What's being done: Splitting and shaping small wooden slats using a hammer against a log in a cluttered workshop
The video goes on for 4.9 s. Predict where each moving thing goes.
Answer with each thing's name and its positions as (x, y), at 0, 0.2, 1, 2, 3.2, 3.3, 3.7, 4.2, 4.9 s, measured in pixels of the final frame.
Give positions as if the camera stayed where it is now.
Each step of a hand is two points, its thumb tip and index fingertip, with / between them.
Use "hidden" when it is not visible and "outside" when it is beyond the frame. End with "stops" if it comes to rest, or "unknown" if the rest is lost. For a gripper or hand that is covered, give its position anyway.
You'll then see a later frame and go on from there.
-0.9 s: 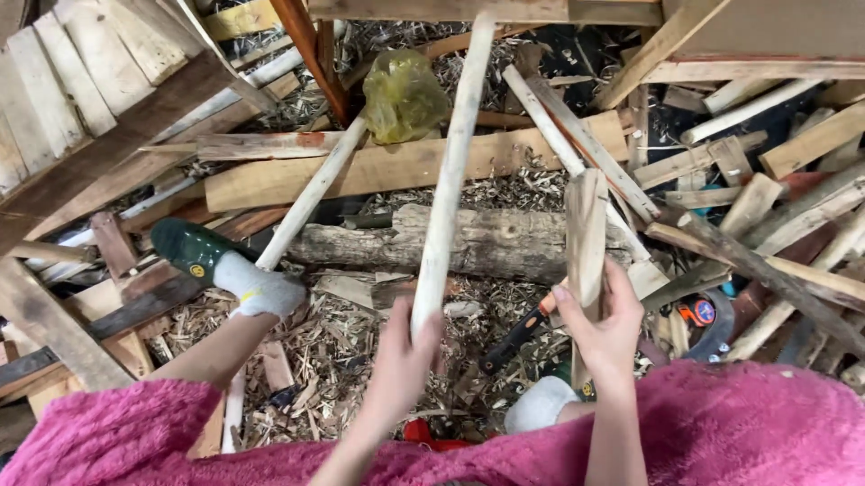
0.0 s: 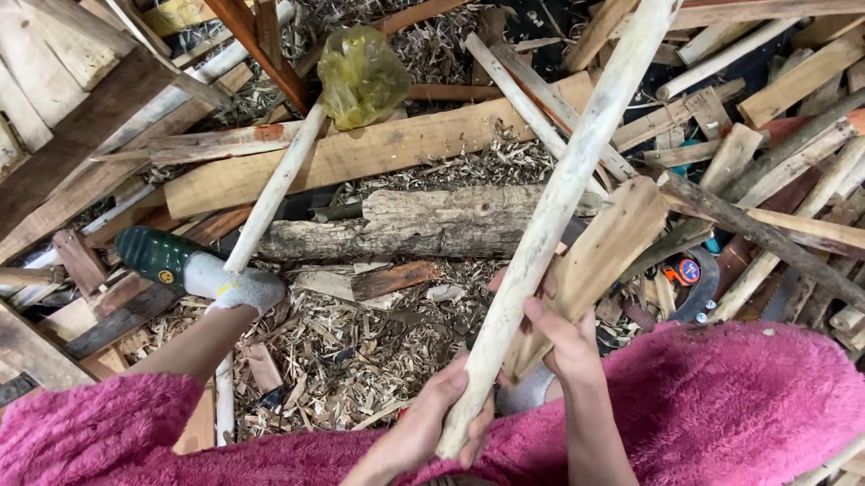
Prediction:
long pale peeled stick: (558, 213) (554, 201) (433, 179) (420, 165) (415, 171) (413, 169) (414, 165) (399, 160) (381, 174)
short flat wooden slat: (588, 274) (560, 272) (500, 205) (506, 206) (497, 201) (494, 202) (497, 205) (493, 194) (501, 244)
left hand: (468, 369)/(503, 376) (471, 335)/(491, 338) (456, 259)/(449, 265) (451, 252)/(453, 263) (441, 252)/(448, 265) (440, 253)/(447, 266) (435, 254)/(442, 271) (421, 255)/(423, 267) (472, 273)/(461, 272)
right hand: (528, 313)/(546, 235) (513, 290)/(525, 255) (502, 224)/(495, 193) (505, 210)/(477, 186) (477, 223)/(460, 183) (472, 227)/(455, 184) (473, 228)/(458, 185) (469, 207)/(472, 167) (498, 239)/(506, 230)

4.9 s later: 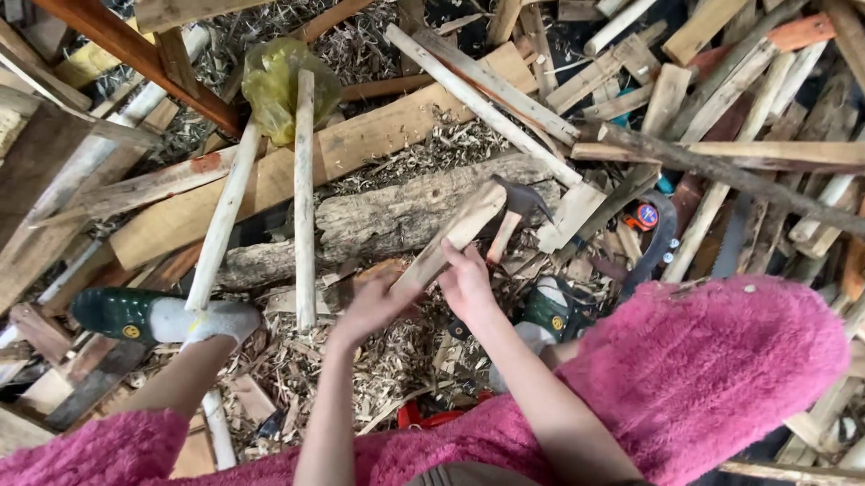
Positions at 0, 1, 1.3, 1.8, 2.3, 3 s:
long pale peeled stick: (304, 200) (323, 215) (340, 166) (390, 228) stops
short flat wooden slat: (446, 246) (427, 227) (428, 223) (429, 232) (426, 240) (423, 237)
yellow plastic bag: (284, 88) (284, 88) (284, 88) (303, 106) (309, 110) (301, 106)
left hand: (420, 282)/(412, 281) (337, 196)/(309, 187) (336, 200)/(325, 195) (303, 160)/(302, 146) (308, 150)/(299, 133) (331, 60)/(343, 64)
right hand: (441, 241)/(449, 229) (441, 221)/(441, 216) (444, 215)/(440, 230) (443, 219)/(435, 227) (437, 227)/(429, 240) (436, 223)/(433, 245)

